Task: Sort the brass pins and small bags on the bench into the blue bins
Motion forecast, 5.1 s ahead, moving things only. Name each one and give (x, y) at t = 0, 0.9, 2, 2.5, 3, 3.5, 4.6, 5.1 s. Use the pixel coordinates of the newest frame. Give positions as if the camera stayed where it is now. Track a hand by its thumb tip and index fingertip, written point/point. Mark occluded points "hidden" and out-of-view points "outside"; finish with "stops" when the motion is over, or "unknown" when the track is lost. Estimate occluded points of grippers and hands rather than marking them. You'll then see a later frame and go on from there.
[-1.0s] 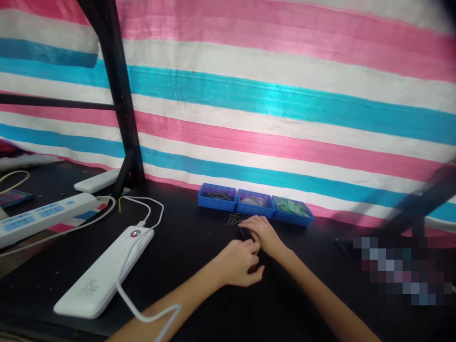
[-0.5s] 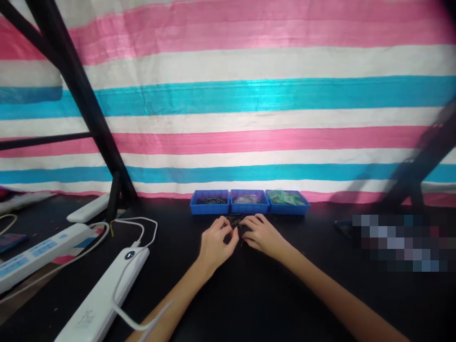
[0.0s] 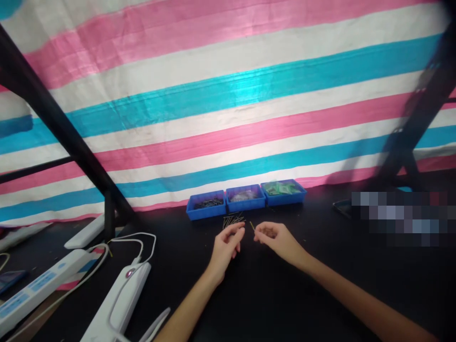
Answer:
thin brass pin: (252, 227) (252, 236) (253, 237) (249, 237) (249, 235) stops
left hand: (243, 230)/(243, 225) (253, 238)/(253, 243) (253, 241)/(252, 242) (248, 234)/(247, 237) (248, 235)/(248, 237) stops
right hand: (256, 234)/(255, 239) (249, 249)/(248, 254) (255, 235)/(253, 235) (251, 239)/(249, 242) (253, 240)/(251, 243) (257, 232)/(253, 234) (254, 240)/(252, 244) (255, 235)/(252, 237)

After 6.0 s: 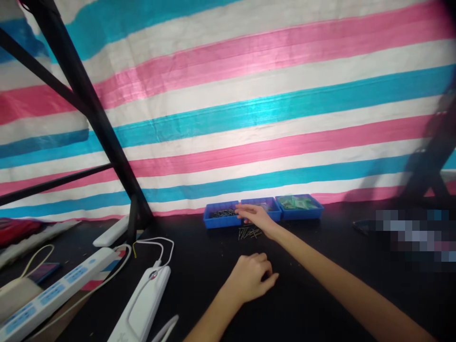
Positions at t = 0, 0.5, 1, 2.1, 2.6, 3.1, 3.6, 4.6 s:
thin brass pin: hidden hidden (253, 229) (268, 243) (270, 243) (270, 244) (241, 222) hidden
left hand: (279, 277)/(272, 280) (280, 278)/(272, 281) (279, 277)/(270, 280) (271, 246)/(271, 246) (269, 245)/(271, 247) (269, 247)/(269, 246) (263, 248)/(273, 258) (263, 251)/(267, 259)
right hand: (240, 212)/(236, 207) (261, 233)/(252, 235) (256, 230)/(256, 233) (267, 255)/(264, 260) (274, 243)/(272, 244) (275, 242)/(272, 244) (242, 217)/(242, 219) (256, 235)/(253, 238)

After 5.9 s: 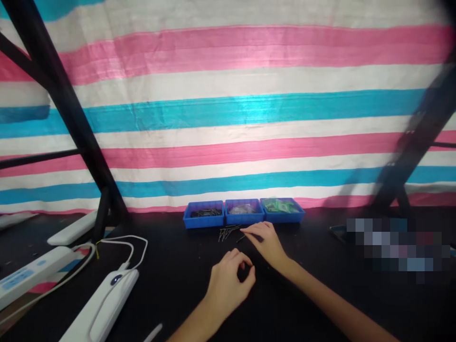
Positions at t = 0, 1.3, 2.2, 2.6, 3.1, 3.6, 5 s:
thin brass pin: (241, 238) (246, 254) (250, 250) (249, 260) (249, 253) stops
left hand: (250, 267)/(252, 268) (249, 253)/(248, 259) (250, 252)/(250, 253) (262, 271)/(262, 274) (247, 250)/(246, 257) (249, 253)/(248, 255) (253, 257)/(251, 258)
right hand: (247, 234)/(241, 233) (251, 262)/(249, 268) (259, 251)/(255, 252) (255, 261)/(251, 264) (253, 256)/(252, 260) (255, 254)/(252, 255) (257, 254)/(253, 254)

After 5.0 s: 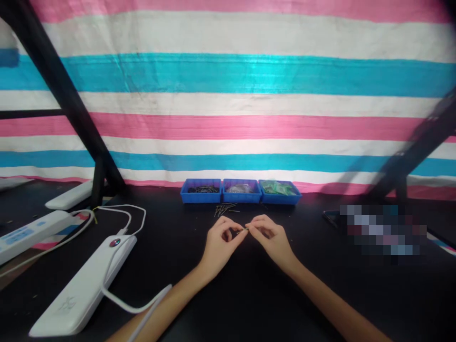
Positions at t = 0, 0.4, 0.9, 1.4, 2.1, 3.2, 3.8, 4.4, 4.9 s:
thin brass pin: (245, 228) (248, 213) (207, 188) hidden hidden hidden hidden hidden hidden
thin brass pin: hidden hidden hidden (232, 208) (244, 218) (238, 227) (236, 203) hidden hidden
left hand: (246, 232)/(244, 233) (242, 245)/(238, 229) (235, 241)/(235, 235) (231, 233)/(233, 226) (237, 229)/(239, 225) (243, 235)/(240, 233) (243, 232)/(243, 239) (237, 243)/(238, 246) (221, 226)/(222, 225)
right hand: (249, 229)/(246, 229) (255, 211)/(252, 208) (211, 186)/(208, 186) (237, 211)/(232, 207) (248, 225)/(247, 226) (242, 228)/(240, 229) (242, 203)/(239, 203) (227, 215)/(218, 216) (226, 219)/(225, 222)

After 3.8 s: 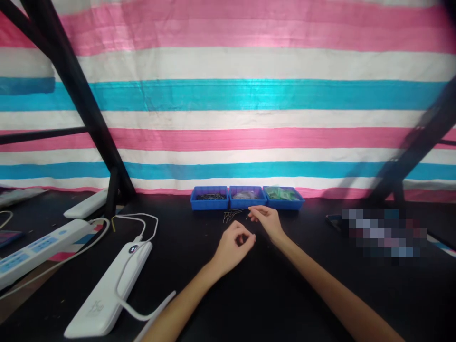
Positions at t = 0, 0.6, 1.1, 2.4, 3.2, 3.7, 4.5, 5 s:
thin brass pin: hidden hidden (231, 222) (247, 235) (250, 229) (247, 229) (235, 207) (229, 195)
left hand: (254, 236)/(255, 243) (248, 247)/(249, 250) (232, 231)/(232, 230) (254, 240)/(253, 240) (249, 235)/(249, 235) (246, 228)/(245, 229) (230, 215)/(226, 214) (217, 211)/(218, 213)
right hand: (251, 209)/(248, 209) (237, 220)/(228, 221) (235, 224)/(234, 227) (250, 232)/(245, 234) (255, 227)/(247, 226) (252, 231)/(246, 231) (242, 206)/(240, 206) (233, 197)/(231, 196)

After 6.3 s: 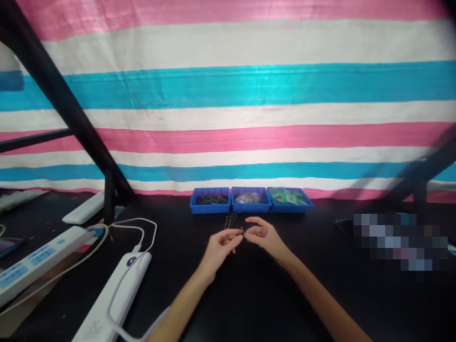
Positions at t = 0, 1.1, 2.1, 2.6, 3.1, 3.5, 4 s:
thin brass pin: (242, 231) (241, 233) (241, 235) (242, 233) (221, 200) hidden hidden
left hand: (243, 237)/(243, 233) (242, 236)/(241, 234) (243, 235)/(242, 241) (242, 238)/(242, 238) (232, 234)/(236, 235) (243, 241)/(248, 253) (246, 244)/(252, 260)
right hand: (246, 235)/(245, 222) (246, 238)/(240, 234) (243, 240)/(242, 245) (244, 230)/(242, 234) (226, 201)/(223, 197) (246, 221)/(240, 215) (245, 219)/(243, 217)

